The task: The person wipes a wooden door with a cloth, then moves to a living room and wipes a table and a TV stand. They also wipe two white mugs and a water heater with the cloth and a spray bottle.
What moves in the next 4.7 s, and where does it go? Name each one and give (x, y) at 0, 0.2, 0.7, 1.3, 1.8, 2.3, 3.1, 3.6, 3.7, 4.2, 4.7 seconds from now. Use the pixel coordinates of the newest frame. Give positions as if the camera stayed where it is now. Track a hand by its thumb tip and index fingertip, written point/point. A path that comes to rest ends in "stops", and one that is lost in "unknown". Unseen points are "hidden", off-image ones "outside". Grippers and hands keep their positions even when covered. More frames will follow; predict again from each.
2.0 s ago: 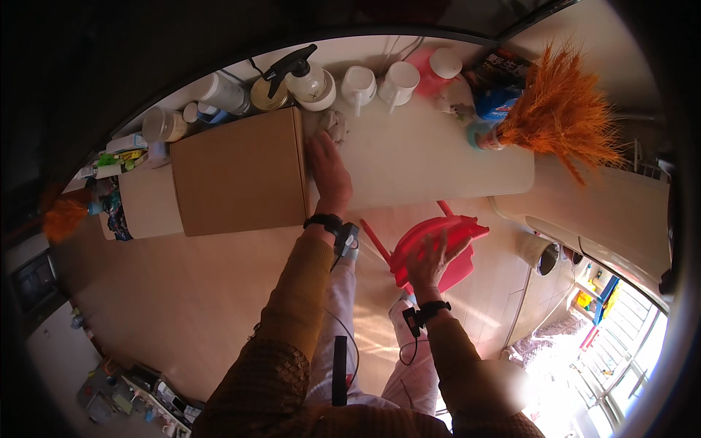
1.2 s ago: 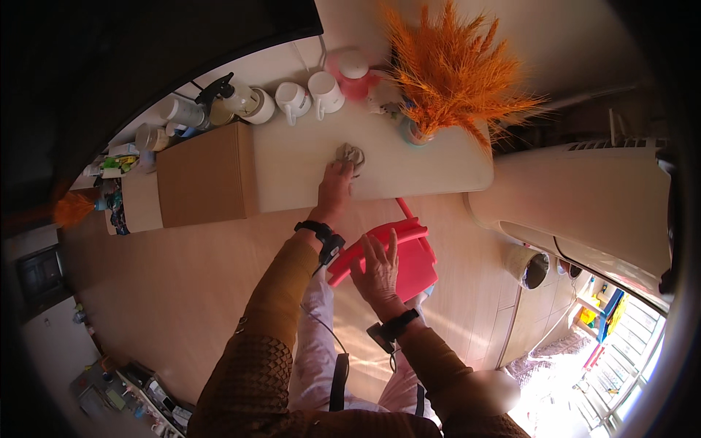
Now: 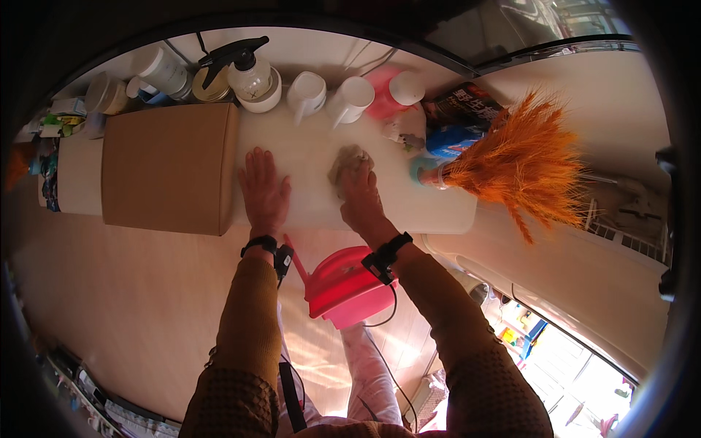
beige cloth: (349, 163) (348, 146) (356, 206) (440, 207) (457, 180) hidden hidden hidden hidden (442, 212) (325, 186)
left hand: (286, 179)/(269, 152) (284, 178)/(267, 152) (275, 175)/(262, 150) (265, 173)/(252, 147) (265, 174)/(250, 149) (260, 178)/(249, 151) (269, 177)/(254, 151) (274, 176)/(259, 150) (274, 176)/(258, 150) (273, 177)/(260, 151) (279, 178)/(265, 152)
right hand: (348, 198)/(345, 169) (355, 177)/(348, 153) (373, 222)/(362, 219) (444, 226)/(444, 213) (449, 196)/(452, 182) (454, 158)/(457, 142) (447, 214)/(452, 195) (434, 192)/(435, 182) (426, 195)/(431, 182) (436, 210)/(436, 207) (332, 216)/(329, 204)

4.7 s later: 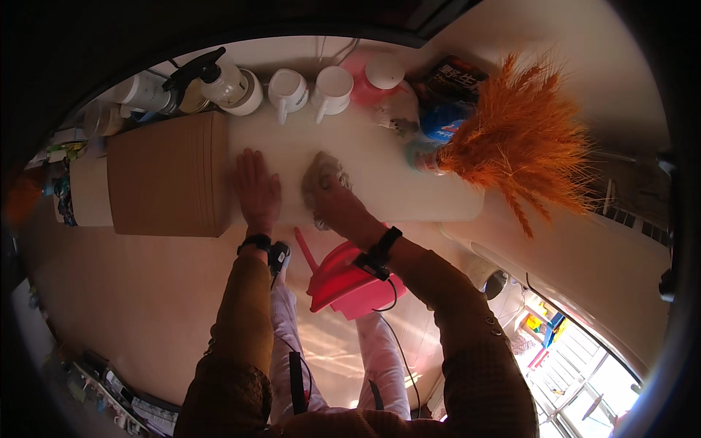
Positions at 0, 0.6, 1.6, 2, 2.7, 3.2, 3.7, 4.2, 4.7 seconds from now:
beige cloth: (323, 178) (291, 153) (287, 86) (269, 129) (277, 184) (384, 278) (402, 298) (409, 403) outside
tall white mug with green logo and red 10: (332, 90) (332, 90) (332, 90) (332, 90) (332, 90) (334, 88) (335, 190) outside hidden
left hand: (275, 175)/(258, 152) (275, 177)/(264, 152) (279, 180)/(264, 154) (278, 179)/(262, 154) (274, 178)/(261, 153) (331, 103)/(322, 97) (311, 186)/(315, 215) outside/(297, 437) outside
right hand: (332, 209)/(328, 197) (309, 179)/(286, 154) (297, 107)/(290, 87) (289, 138)/(277, 129) (283, 193)/(282, 167) (398, 283)/(385, 279) (409, 310)/(401, 286) (407, 426)/(410, 360) outside

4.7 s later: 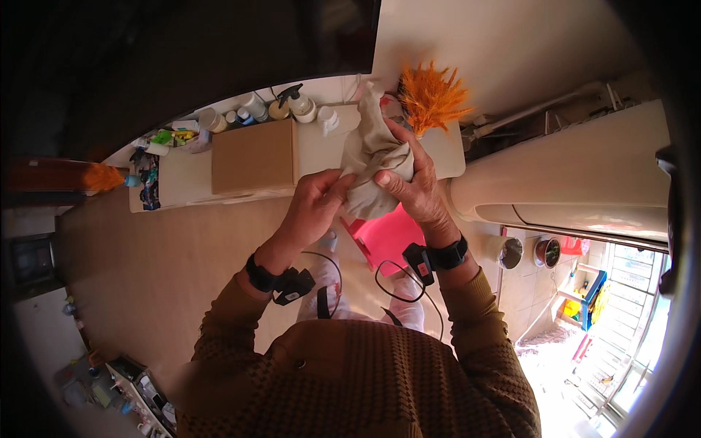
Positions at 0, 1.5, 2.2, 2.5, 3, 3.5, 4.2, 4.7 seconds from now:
beige cloth: (375, 159) (426, 174) (423, 185) (385, 128) (428, 174) (417, 230) (381, 204) (413, 153)
tall white mug with green logo and red 10: (356, 181) (407, 239) (351, 197) (337, 173) (349, 180) (369, 225) (348, 205) (368, 215)
left hand: (350, 176)/(348, 199) (355, 240)/(361, 243) (291, 185)/(301, 204) (278, 156)/(296, 190) (267, 141)/(277, 187) (267, 158)/(282, 206) (291, 158)/(311, 212) (314, 166)/(330, 219)
right hand: (385, 174)/(384, 133) (396, 163)/(381, 150) (396, 163)/(383, 137) (389, 200)/(381, 114) (448, 136)/(395, 123) (400, 183)/(385, 165) (390, 168)/(408, 114) (420, 186)/(447, 88)

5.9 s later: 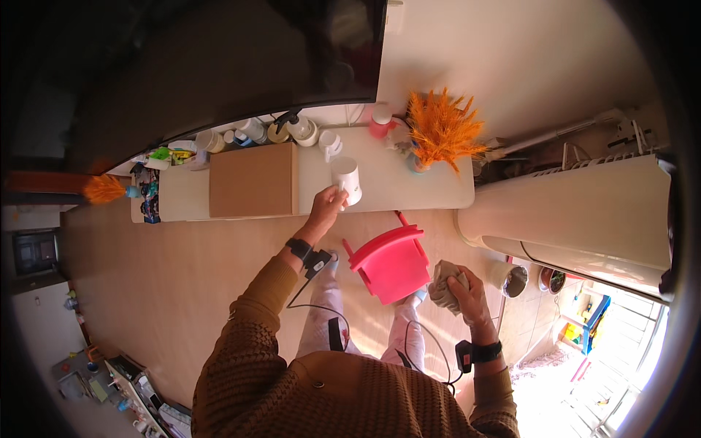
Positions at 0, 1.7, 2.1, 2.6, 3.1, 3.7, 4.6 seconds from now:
beige cloth: (446, 286) (426, 296) (446, 271) (402, 291) (490, 270) (488, 300) (544, 349)
tall white mug with green logo and red 10: (346, 181) (357, 129) stops
white Sanyuan mug with red logo: (330, 142) (332, 149) (335, 208) (343, 265) (358, 285) (372, 267) (401, 286)
left hand: (345, 191)/(345, 200) (333, 157)/(333, 162) (320, 217)/(323, 225) (351, 297)/(347, 289) (337, 340)/(330, 330) (373, 341)/(367, 322) (385, 350)/(377, 329)
right hand: (451, 279)/(445, 271) (462, 284)/(434, 278) (474, 271)/(450, 243) (375, 331)/(382, 245) (535, 264)/(470, 200) (485, 297)/(469, 245) (575, 349)/(546, 254)

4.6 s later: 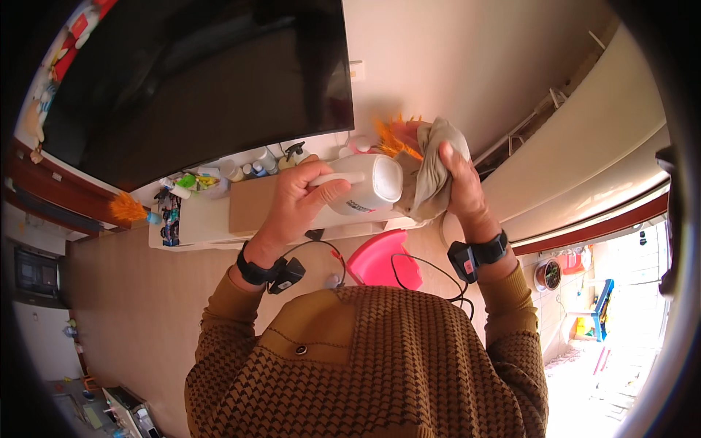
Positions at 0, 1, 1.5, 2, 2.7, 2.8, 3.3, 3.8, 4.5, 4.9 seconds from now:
beige cloth: (436, 170) (401, 196) (390, 181) (426, 174) (403, 197) (407, 188) (400, 199) (417, 162) (394, 174) (410, 179)
white Sanyuan mug with red logo: (363, 184) (356, 170) (361, 169) (367, 180) (372, 175) (372, 175) (370, 176) (357, 168) (354, 186) (358, 163)
left hand: (350, 185)/(347, 184) (367, 214)/(353, 206) (364, 210)/(355, 208) (357, 209)/(341, 211) (360, 209)/(356, 209) (362, 209)/(357, 208) (354, 214)/(352, 214) (341, 161)/(336, 172) (350, 184)/(347, 185) (324, 155)/(330, 171)
right hand: (432, 143)/(405, 125) (385, 158)/(375, 145) (374, 178)/(373, 146) (414, 156)/(419, 124) (390, 187)/(385, 153) (391, 189)/(384, 153) (388, 188)/(381, 157) (425, 153)/(419, 114) (378, 173)/(371, 156) (429, 119)/(403, 127)

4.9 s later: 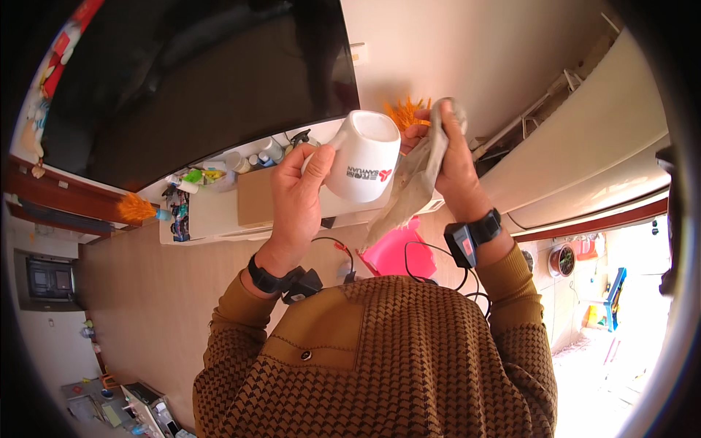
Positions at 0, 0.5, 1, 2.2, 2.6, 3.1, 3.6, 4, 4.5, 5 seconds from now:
beige cloth: (422, 170) (415, 163) (425, 160) (390, 151) (414, 158) (406, 165) (416, 157) (485, 128) (406, 146) (401, 130)
white Sanyuan mug with red logo: (363, 157) (382, 153) (388, 158) (368, 155) (379, 157) (369, 148) (365, 166) (356, 143) (378, 180) (383, 199)
left hand: (325, 149)/(333, 166) (344, 136)/(348, 163) (336, 142)/(344, 172) (359, 152)/(369, 174) (377, 176)/(370, 185) (378, 192)/(374, 193) (331, 141)/(341, 163) (308, 144)/(317, 161) (338, 158)/(372, 151) (342, 168)/(381, 156)
right hand: (440, 104)/(412, 113) (409, 109)/(399, 107) (421, 110)/(400, 117) (382, 141)/(391, 90) (436, 89)/(409, 101) (383, 153)/(386, 138) (490, 100)/(430, 93) (541, 102)/(485, 81) (406, 116)/(373, 122) (406, 110)/(369, 141)

